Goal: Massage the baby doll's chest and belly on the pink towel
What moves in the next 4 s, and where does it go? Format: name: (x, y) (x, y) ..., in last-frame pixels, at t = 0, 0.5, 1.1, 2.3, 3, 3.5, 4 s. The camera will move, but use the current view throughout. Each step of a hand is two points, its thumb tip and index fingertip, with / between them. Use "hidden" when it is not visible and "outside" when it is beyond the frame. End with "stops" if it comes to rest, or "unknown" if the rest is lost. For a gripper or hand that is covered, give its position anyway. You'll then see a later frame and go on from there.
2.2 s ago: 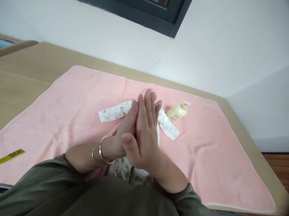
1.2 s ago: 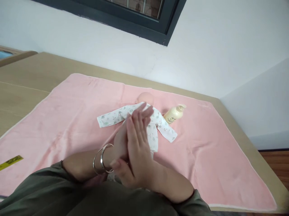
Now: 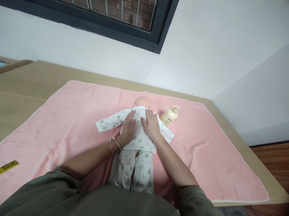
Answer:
left hand: (134, 119)/(136, 110) (134, 119)/(136, 111) (140, 115)/(139, 107) (139, 116)/(138, 111) (138, 115)/(139, 115) (140, 118)/(140, 114) (140, 113)/(139, 113)
right hand: (142, 118)/(144, 110) (140, 115)/(143, 109) (146, 114)/(149, 109) (144, 113)/(149, 110) (143, 116)/(148, 112) (147, 113)/(147, 113) (145, 114)/(145, 113)

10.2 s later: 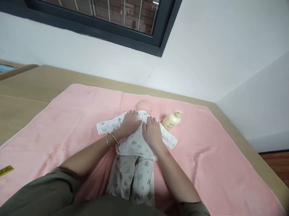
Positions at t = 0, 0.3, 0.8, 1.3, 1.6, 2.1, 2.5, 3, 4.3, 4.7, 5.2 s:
left hand: (139, 121)/(141, 114) (140, 120)/(139, 113) (140, 121)/(139, 114) (140, 120)/(140, 116) (141, 121)/(140, 119) (141, 122)/(141, 116) (139, 120)/(140, 120) (141, 120)/(140, 114) (141, 121)/(141, 117) (140, 121)/(140, 117) (139, 119)/(140, 114)

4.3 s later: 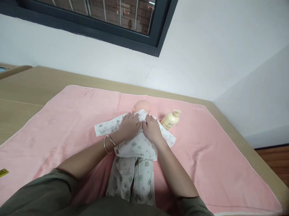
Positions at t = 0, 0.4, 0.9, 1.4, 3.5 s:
left hand: (139, 122)/(139, 117) (138, 121)/(138, 118) (137, 119)/(138, 114) (137, 117)/(138, 113) (132, 154)/(130, 155)
right hand: (144, 120)/(144, 116) (142, 123)/(144, 116) (143, 118)/(146, 112) (144, 119)/(146, 111) (147, 150)/(146, 150)

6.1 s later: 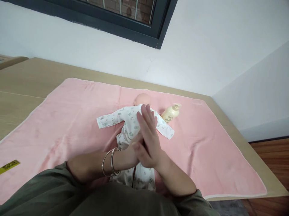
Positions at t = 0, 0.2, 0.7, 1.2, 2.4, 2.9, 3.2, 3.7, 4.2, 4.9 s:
left hand: (152, 134)/(158, 125) (150, 120)/(157, 117) (136, 111)/(139, 108) (135, 110)/(138, 107) (141, 115)/(139, 107) (142, 117)/(138, 108) (140, 114)/(140, 110) (142, 117)/(140, 108) (139, 112)/(139, 106) (140, 109)/(139, 105)
right hand: (128, 138)/(134, 109) (148, 116)/(148, 100) (138, 118)/(131, 113) (139, 116)/(136, 110) (144, 112)/(149, 107) (146, 114)/(148, 109) (142, 117)/(146, 110) (147, 113)/(149, 108) (144, 112)/(147, 107) (144, 111)/(146, 105)

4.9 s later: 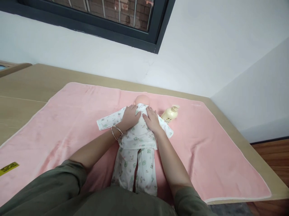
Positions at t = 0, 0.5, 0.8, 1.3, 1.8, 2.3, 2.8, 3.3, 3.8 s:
left hand: (139, 111)/(138, 108) (139, 114)/(138, 108) (140, 117)/(139, 110) (140, 117)/(139, 110) (139, 115)/(139, 110) (138, 114)/(138, 109) (139, 115)/(138, 110) (137, 110)/(136, 111) (138, 113)/(139, 111)
right hand: (143, 113)/(145, 107) (142, 118)/(144, 111) (145, 114)/(148, 109) (144, 114)/(149, 108) (144, 114)/(145, 110) (142, 116)/(145, 115) (143, 114)/(147, 109) (140, 117)/(143, 111) (142, 114)/(144, 109)

